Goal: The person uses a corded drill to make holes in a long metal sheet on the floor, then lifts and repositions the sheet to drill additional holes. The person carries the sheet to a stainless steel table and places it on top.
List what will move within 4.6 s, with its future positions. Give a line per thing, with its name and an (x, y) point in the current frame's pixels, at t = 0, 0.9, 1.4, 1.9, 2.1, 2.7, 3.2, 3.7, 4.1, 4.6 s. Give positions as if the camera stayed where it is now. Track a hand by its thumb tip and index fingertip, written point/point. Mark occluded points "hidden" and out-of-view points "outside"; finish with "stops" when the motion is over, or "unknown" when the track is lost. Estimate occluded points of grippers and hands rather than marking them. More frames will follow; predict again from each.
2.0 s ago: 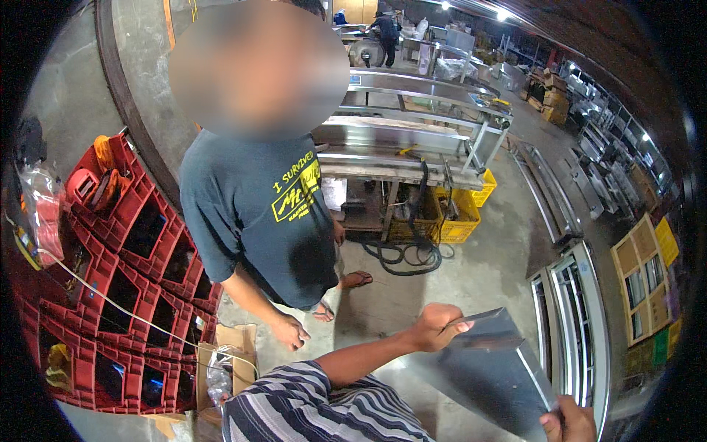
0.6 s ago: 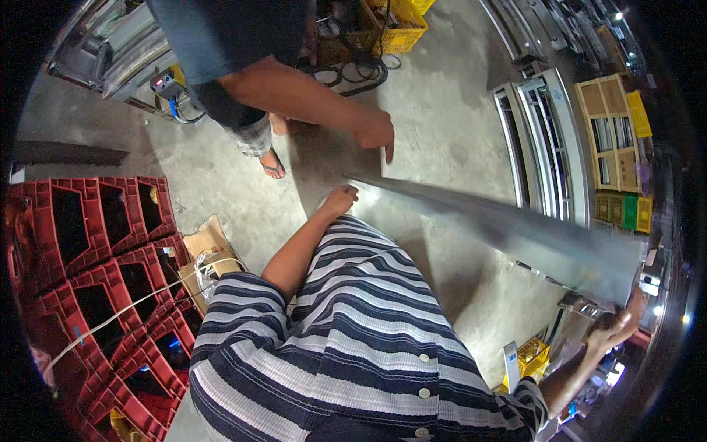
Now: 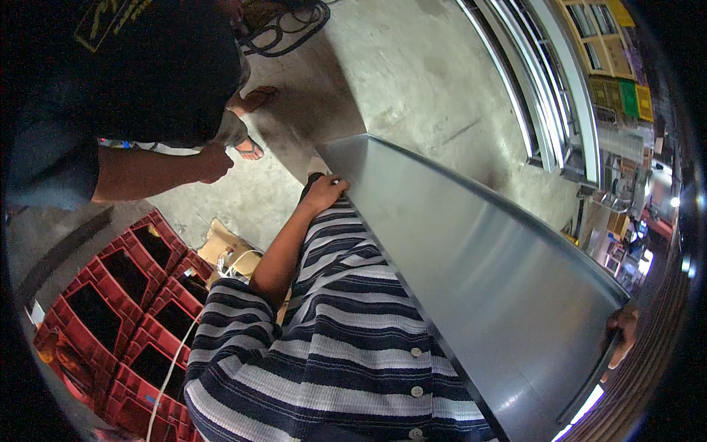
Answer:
long stainless steel sheet: (453, 249) (485, 200) (517, 93) (419, 51) (487, 77) (529, 109) (535, 66) (547, 72) (531, 116) (470, 128)
left hand: (347, 184)/(341, 182) (406, 207)/(413, 179) (373, 119)/(361, 127) (363, 133)/(352, 139) (418, 143)/(410, 139) (422, 153)/(413, 142) (390, 63)/(346, 45) outside (501, 45)/(452, 37) (458, 101)/(429, 106)
right hand: (634, 334)/(643, 313) (666, 217)/(670, 196) unknown

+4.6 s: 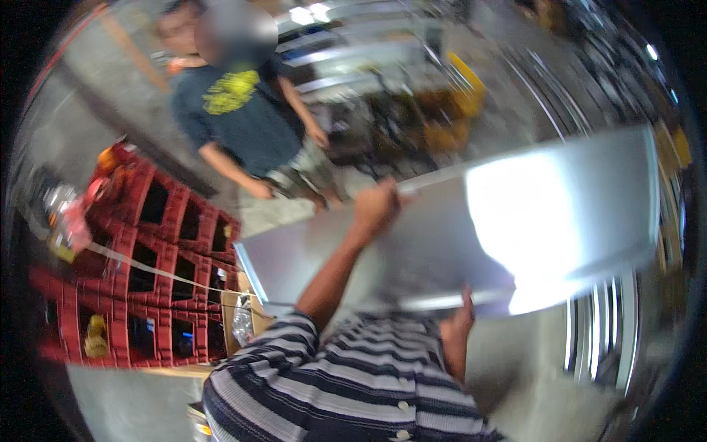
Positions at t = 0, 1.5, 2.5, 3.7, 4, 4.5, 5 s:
long stainless steel sheet: (431, 238) (384, 109) (412, 203) (444, 236) (501, 211) (583, 297) (324, 391)
left hand: (409, 199)/(387, 196) (374, 237)/(374, 230) (367, 266)/(374, 246) (342, 278)/(342, 258) (407, 236)/(406, 228) (463, 279)/(464, 270) (363, 312)/(383, 307)
right hand: (467, 290)/(457, 282) (513, 121)/(526, 114) (486, 203)/(512, 192) (523, 192)/(537, 182) (577, 200)/(590, 200) (567, 378)/(554, 354) (306, 429)/(329, 436)

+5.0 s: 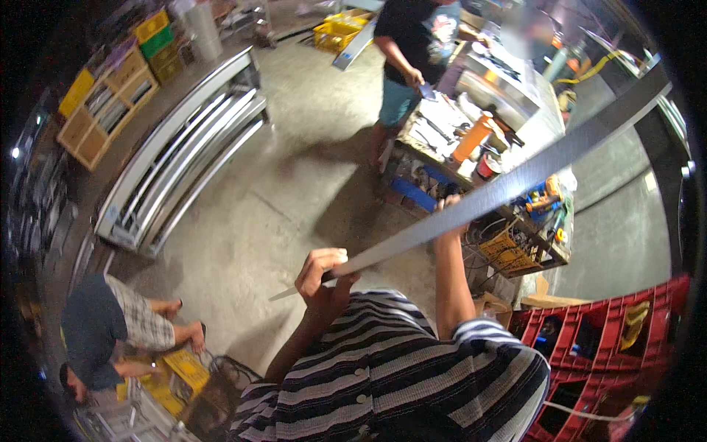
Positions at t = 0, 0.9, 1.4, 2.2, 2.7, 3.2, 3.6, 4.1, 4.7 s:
long stainless steel sheet: (442, 224) (423, 302) (389, 286) (393, 272) (392, 274) (397, 277) (389, 268) (353, 230) (391, 257)
left hand: (360, 266)/(341, 260) (422, 322)/(412, 307) (318, 318)/(344, 325) (381, 261)/(399, 269) (343, 262)/(343, 269) (390, 255)/(384, 256) (387, 251)/(378, 251) (388, 239)/(382, 240) (415, 267)/(402, 264)
right hand: (478, 202)/(461, 187) (471, 313)/(465, 312) (457, 322)/(454, 321) (456, 335)/(454, 330) (453, 333)/(449, 324) (460, 307)/(450, 305) (413, 303)/(422, 298) (407, 280)/(415, 281) (418, 299)/(426, 304)

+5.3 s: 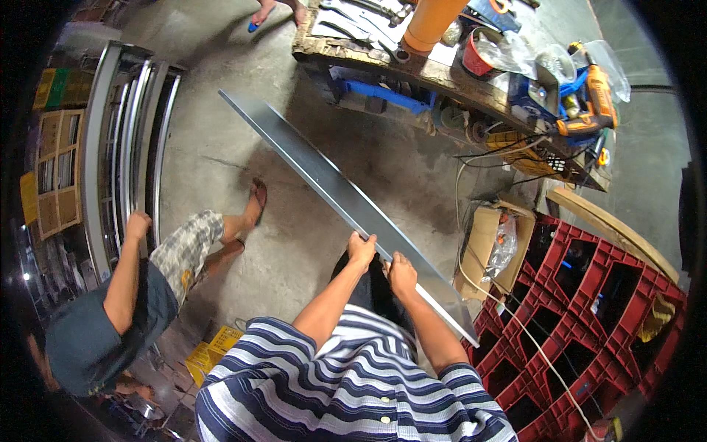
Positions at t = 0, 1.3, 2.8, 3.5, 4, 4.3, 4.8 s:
long stainless steel sheet: (348, 210) (382, 205) (365, 183) (365, 183) (374, 195) (380, 209) (373, 213)
yellow-orange corded drill: (599, 97) (599, 97) (598, 103) (592, 89) (663, 179) (471, 205) (432, 218)
left hand: (374, 235)/(369, 234) (389, 230)/(390, 233) (318, 267)/(320, 266) (346, 257)/(350, 256) (389, 245)/(390, 244) (391, 252)/(399, 250) (391, 253)/(398, 253)
right hand: (386, 261)/(396, 254) (373, 218)/(382, 211) (587, 118)/(602, 142) (610, 101)/(592, 95) (653, 237)/(646, 212) (520, 251)/(521, 232) (458, 244)/(460, 242)

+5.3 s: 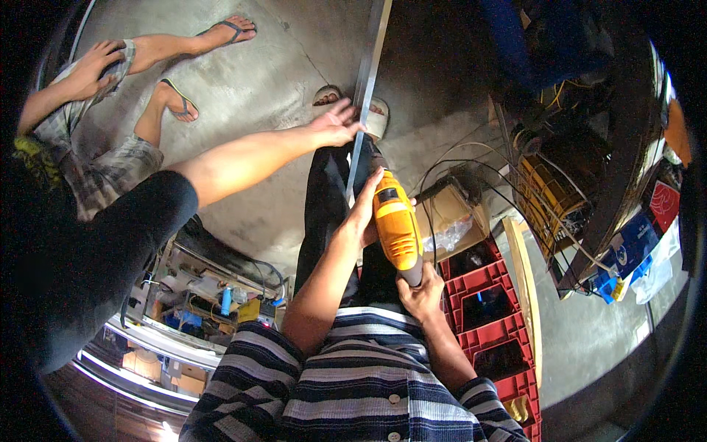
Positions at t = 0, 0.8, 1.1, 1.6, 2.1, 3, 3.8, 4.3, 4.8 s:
long stainless steel sheet: (362, 122) (368, 102) (370, 107) (367, 106) (359, 108) stops
yellow-orange corded drill: (397, 227) (389, 196) (381, 192) (387, 187) (384, 182) (384, 182) (384, 177) stops
left hand: (376, 167)/(401, 190) (362, 140)/(363, 142) (366, 145)/(374, 143) (363, 144)/(378, 142) (377, 138)/(391, 154) (376, 136)/(391, 153) (380, 133)/(389, 141) (380, 136)/(389, 147) (376, 133)/(384, 142)
right hand: (401, 276)/(415, 260) (399, 260)/(406, 249) (394, 259)/(401, 244) (395, 257)/(403, 242) (392, 257)/(401, 241) (390, 252)/(404, 234) (401, 245)/(409, 232) (397, 249)/(408, 229) (402, 242)/(409, 230)

